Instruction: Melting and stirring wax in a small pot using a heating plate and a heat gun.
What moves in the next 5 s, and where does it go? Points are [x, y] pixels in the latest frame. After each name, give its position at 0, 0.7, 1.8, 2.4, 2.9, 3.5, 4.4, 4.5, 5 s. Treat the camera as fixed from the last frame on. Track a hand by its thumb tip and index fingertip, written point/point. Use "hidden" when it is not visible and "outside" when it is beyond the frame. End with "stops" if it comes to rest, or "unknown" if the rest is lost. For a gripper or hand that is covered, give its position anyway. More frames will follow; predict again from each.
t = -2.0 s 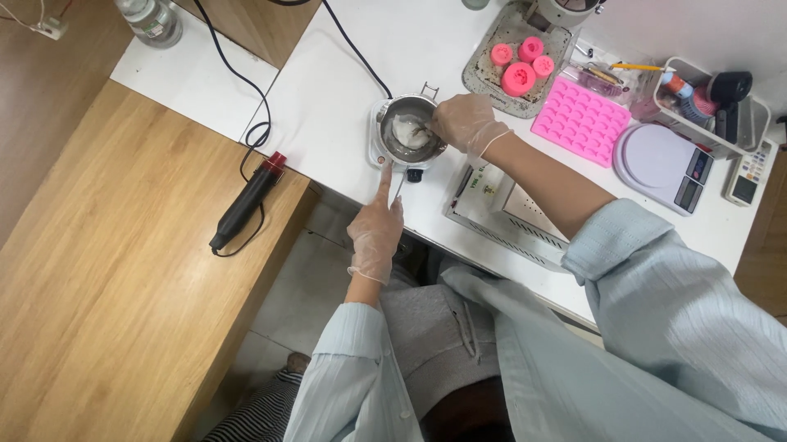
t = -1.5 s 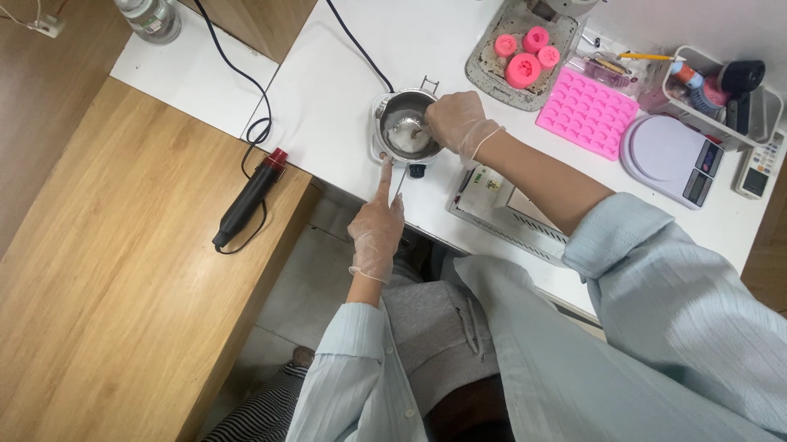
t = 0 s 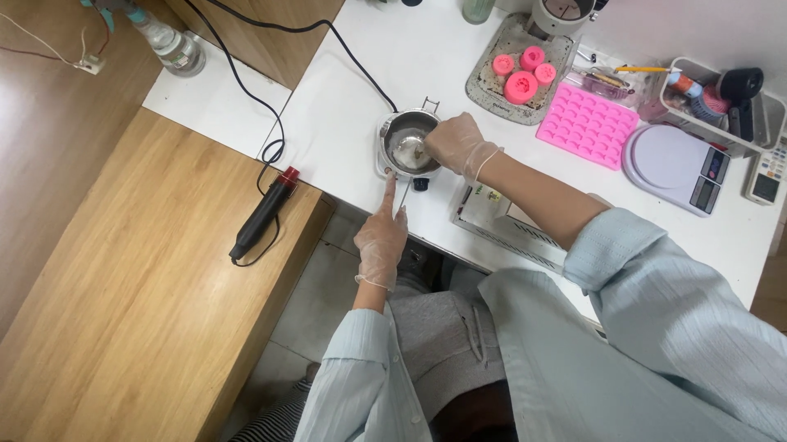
gold stirring spoon: [422, 146] [423, 150] [434, 131] [432, 129] [426, 135] [424, 133] [429, 137] stops
black heat gun with red nozzle: [264, 212] [264, 212] [264, 212] [264, 212] [264, 212] [264, 212] [266, 216] [264, 215] [217, 214]
left hand: [404, 212]/[387, 175] [405, 214]/[387, 176] [410, 216]/[384, 178] [413, 217]/[374, 184] [405, 214]/[388, 184] [409, 218]/[385, 186] [245, 216]/[264, 214] [256, 211]/[270, 212] [203, 206]/[200, 204]
right hand: [443, 154]/[445, 155] [433, 150]/[436, 152] [436, 135]/[440, 123] [439, 132]/[438, 126] [436, 138]/[435, 138] [441, 141]/[429, 133] [490, 179]/[496, 159] [495, 207]/[496, 191] [496, 186]/[489, 171]

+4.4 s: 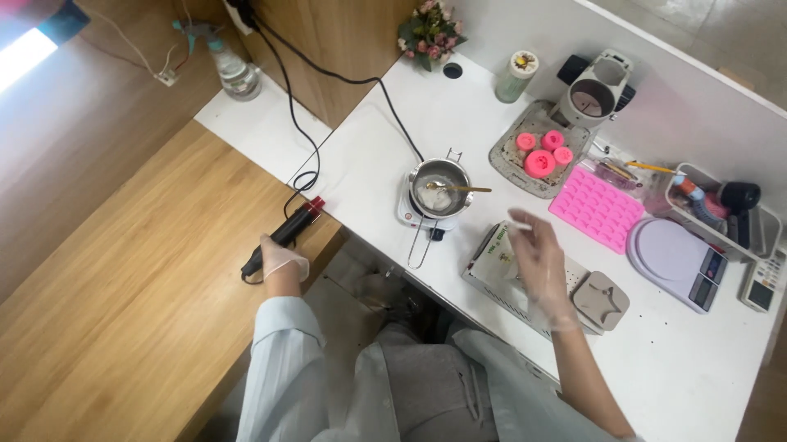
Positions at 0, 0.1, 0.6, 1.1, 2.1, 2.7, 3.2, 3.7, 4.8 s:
black heat gun with red nozzle: [283, 235] [280, 234] [244, 225] [334, 216] [531, 193] [501, 139] [492, 133] [488, 146] [485, 156]
left hand: [261, 232]/[278, 233] [271, 229]/[284, 232] [229, 216]/[225, 214] [373, 199]/[338, 177] [562, 228]/[576, 178] [463, 261]/[439, 219] [409, 256]/[384, 244] [421, 247]/[398, 218] [429, 245]/[406, 212]
right hand: [509, 230]/[515, 213] [510, 257]/[512, 243] [517, 237]/[510, 223] [429, 233]/[451, 170] [501, 198]/[550, 164] [486, 142]/[547, 114] [477, 133]/[528, 104] [470, 145]/[508, 117] [464, 160]/[496, 125]

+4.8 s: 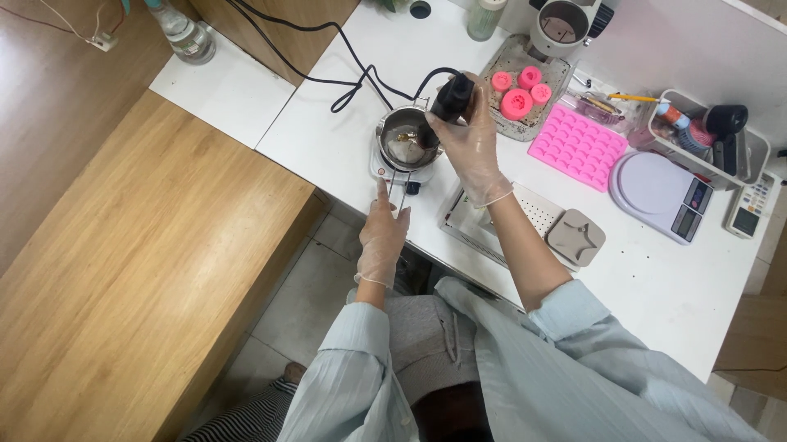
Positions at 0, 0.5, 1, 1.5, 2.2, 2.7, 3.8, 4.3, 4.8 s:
black heat gun with red nozzle: [445, 109] [459, 125] [455, 135] [463, 142] [475, 147] [471, 150] stops
right hand: [430, 117]/[461, 74] [447, 127]/[487, 96] [439, 138]/[475, 107] [448, 146]/[473, 118] [467, 146]/[493, 126] [467, 149]/[492, 130] stops

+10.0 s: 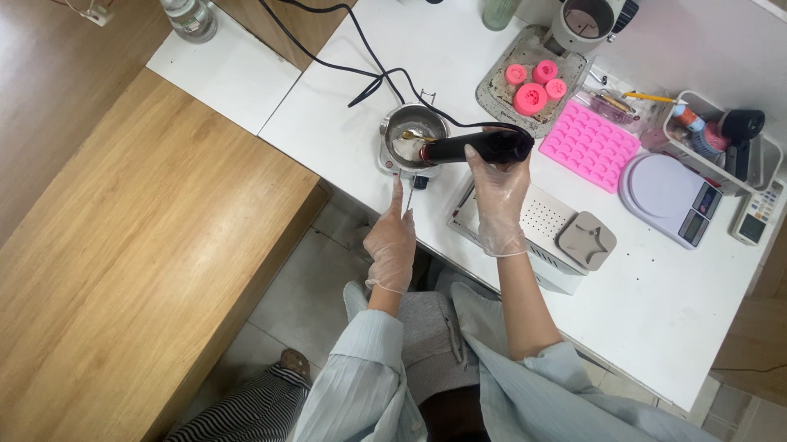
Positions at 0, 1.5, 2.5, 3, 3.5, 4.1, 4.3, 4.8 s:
black heat gun with red nozzle: [477, 147] [455, 124] [437, 112] [439, 111] [439, 110] [437, 109] [437, 110] [445, 109]
right hand: [467, 151]/[493, 130] [446, 126]/[471, 103] [424, 116]/[449, 87] [426, 111]/[450, 86] [425, 112]/[449, 86] [425, 111]/[448, 86] [426, 111]/[448, 85] [434, 110]/[457, 83]

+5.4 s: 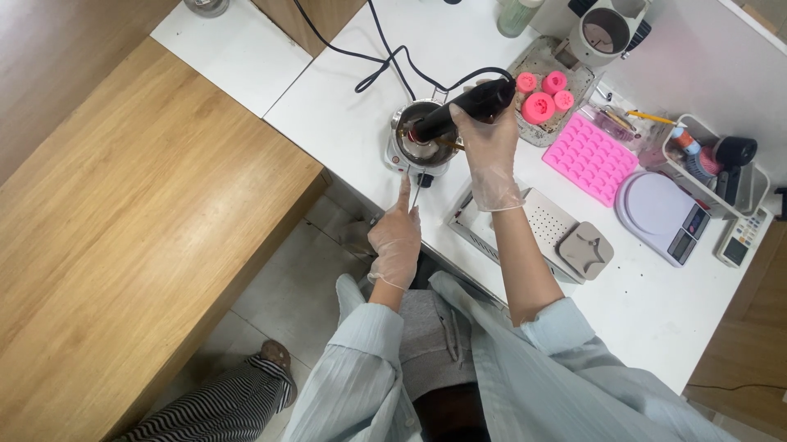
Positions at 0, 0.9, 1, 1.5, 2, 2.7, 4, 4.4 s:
gold stirring spoon: [457, 146] [433, 144] [433, 144] [428, 143] [414, 144] stops
black heat gun with red nozzle: [464, 110] [493, 100] [496, 102] [507, 103] [505, 124] [502, 133] [505, 141] [506, 143]
left hand: [417, 211]/[401, 174] [459, 169]/[463, 159] [455, 168]/[457, 165] [437, 164]/[442, 158] [390, 151]/[386, 161] [394, 147]/[393, 161] stops
right hand: [452, 110]/[478, 86] [484, 101]/[510, 74] [487, 103]/[513, 75] [494, 107]/[522, 79] [492, 128]/[520, 101] [486, 139]/[515, 109] [492, 144]/[519, 121] [491, 147]/[520, 123]

